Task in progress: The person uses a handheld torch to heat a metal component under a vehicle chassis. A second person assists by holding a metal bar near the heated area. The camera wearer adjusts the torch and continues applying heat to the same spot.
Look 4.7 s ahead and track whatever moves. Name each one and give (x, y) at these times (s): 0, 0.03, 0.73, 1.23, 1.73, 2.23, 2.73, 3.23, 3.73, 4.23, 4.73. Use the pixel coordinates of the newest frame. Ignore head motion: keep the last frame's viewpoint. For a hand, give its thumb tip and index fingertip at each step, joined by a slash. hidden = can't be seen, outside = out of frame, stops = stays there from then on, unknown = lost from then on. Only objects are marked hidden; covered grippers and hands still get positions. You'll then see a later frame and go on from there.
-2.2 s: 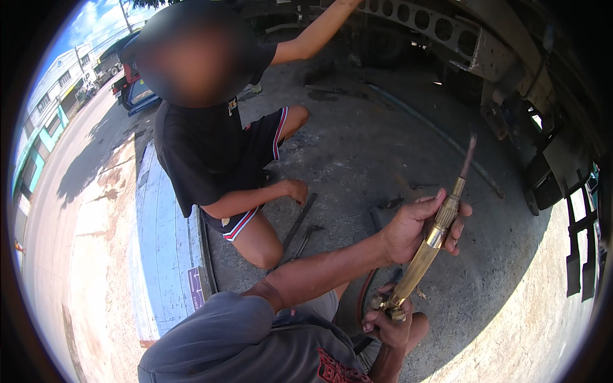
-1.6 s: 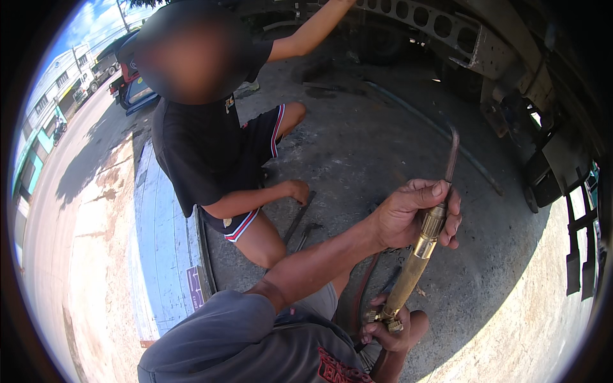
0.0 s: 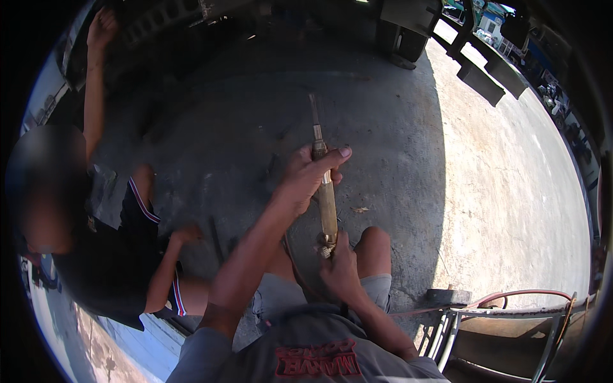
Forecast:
brass gas torch: (326, 188) (321, 190) (331, 202) (321, 195) (320, 205) (322, 186) (397, 78) (355, 59) (352, 55) (362, 59) (374, 91)
left hand: (349, 143)/(326, 159) (342, 139)/(322, 157) (345, 140)/(323, 164) (337, 149)/(331, 162) (335, 161)/(318, 178) (322, 161)/(328, 168) (286, 255)/(277, 241) (285, 263)/(277, 250) (283, 259)/(276, 248) (285, 259)/(279, 247) (298, 232)/(281, 210)
right hand: (315, 254)/(326, 239) (314, 253)/(324, 238) (321, 276)/(313, 254) (316, 263)/(321, 252) (312, 274)/(321, 259) (312, 254)/(321, 246) (360, 146)/(371, 147) (340, 122)/(351, 118) (330, 111)/(342, 105) (332, 122)/(375, 95) (357, 116)/(368, 113)

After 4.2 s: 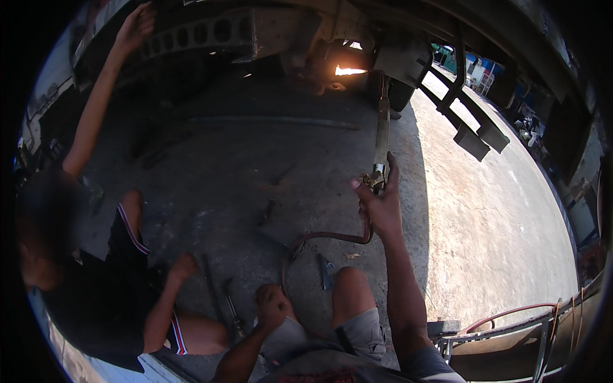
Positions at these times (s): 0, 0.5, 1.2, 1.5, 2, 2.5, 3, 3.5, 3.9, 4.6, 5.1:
brass gas torch: (383, 129) (395, 161) (412, 109) (417, 104) (383, 106) (362, 106) (365, 105) (346, 116) (345, 118) stops
red and blue gas hose: (321, 235) (321, 235) (337, 217) (377, 265) (353, 231) stops
left hand: (283, 304)/(277, 293) (302, 279)/(284, 258) (304, 225)/(293, 224) (352, 290)/(347, 279) (375, 113)/(364, 130) (377, 113)/(368, 125) (382, 111)/(371, 122) (362, 121)/(354, 132) (361, 124)/(353, 133) (361, 130)/(350, 141) (360, 129)/(346, 142)
right hand: (356, 184)/(388, 160) (379, 181)/(386, 178) (398, 153)/(416, 130) (389, 140)/(402, 133) (363, 161)/(374, 151) (351, 174)/(364, 155) (350, 172)/(362, 152) (340, 179)/(349, 163) (338, 180)/(348, 164) (338, 179)/(346, 170) (337, 178)/(344, 170)

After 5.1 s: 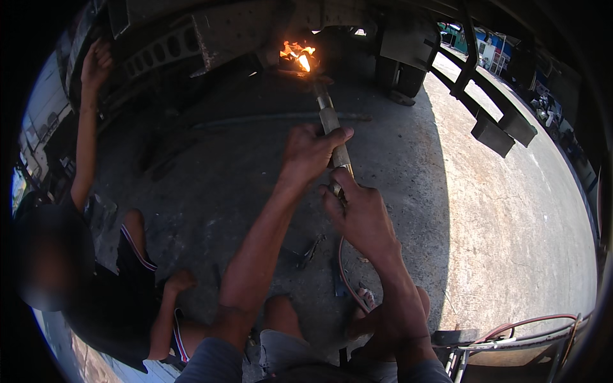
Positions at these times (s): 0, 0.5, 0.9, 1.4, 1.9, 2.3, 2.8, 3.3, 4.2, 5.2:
right hand: (326, 194)/(335, 182) (327, 195)/(337, 183) (328, 197)/(335, 182) (328, 198)/(337, 181) (340, 203)/(339, 176) (342, 202)/(340, 176) (342, 203)/(339, 175) (342, 202)/(341, 175) (343, 202)/(346, 165) (335, 197)/(349, 174)

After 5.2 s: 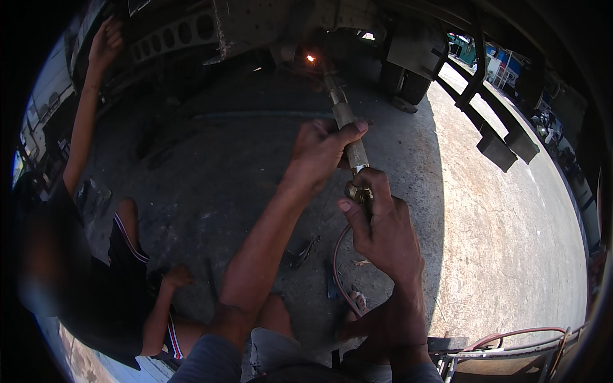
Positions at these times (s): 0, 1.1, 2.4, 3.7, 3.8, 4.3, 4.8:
right hand: (344, 201)/(359, 179) (343, 201)/(356, 177) (342, 193)/(351, 171) (340, 189)/(350, 168) stops

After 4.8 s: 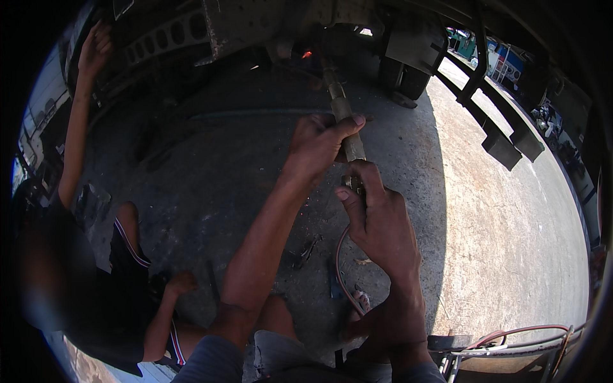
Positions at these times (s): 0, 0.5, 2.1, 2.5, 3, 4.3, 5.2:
brass gas torch: (342, 113) (343, 112) (345, 115) (349, 109) stops
left hand: (361, 119)/(354, 134) (361, 118)/(353, 134) (364, 123)/(356, 135) (369, 120)/(360, 132) (374, 117)/(365, 133) stops
right hand: (342, 191)/(352, 169) (341, 191)/(354, 164) (344, 196)/(360, 171) (351, 192)/(367, 170) (355, 192)/(368, 165) (356, 189)/(372, 164) (356, 185)/(368, 160)

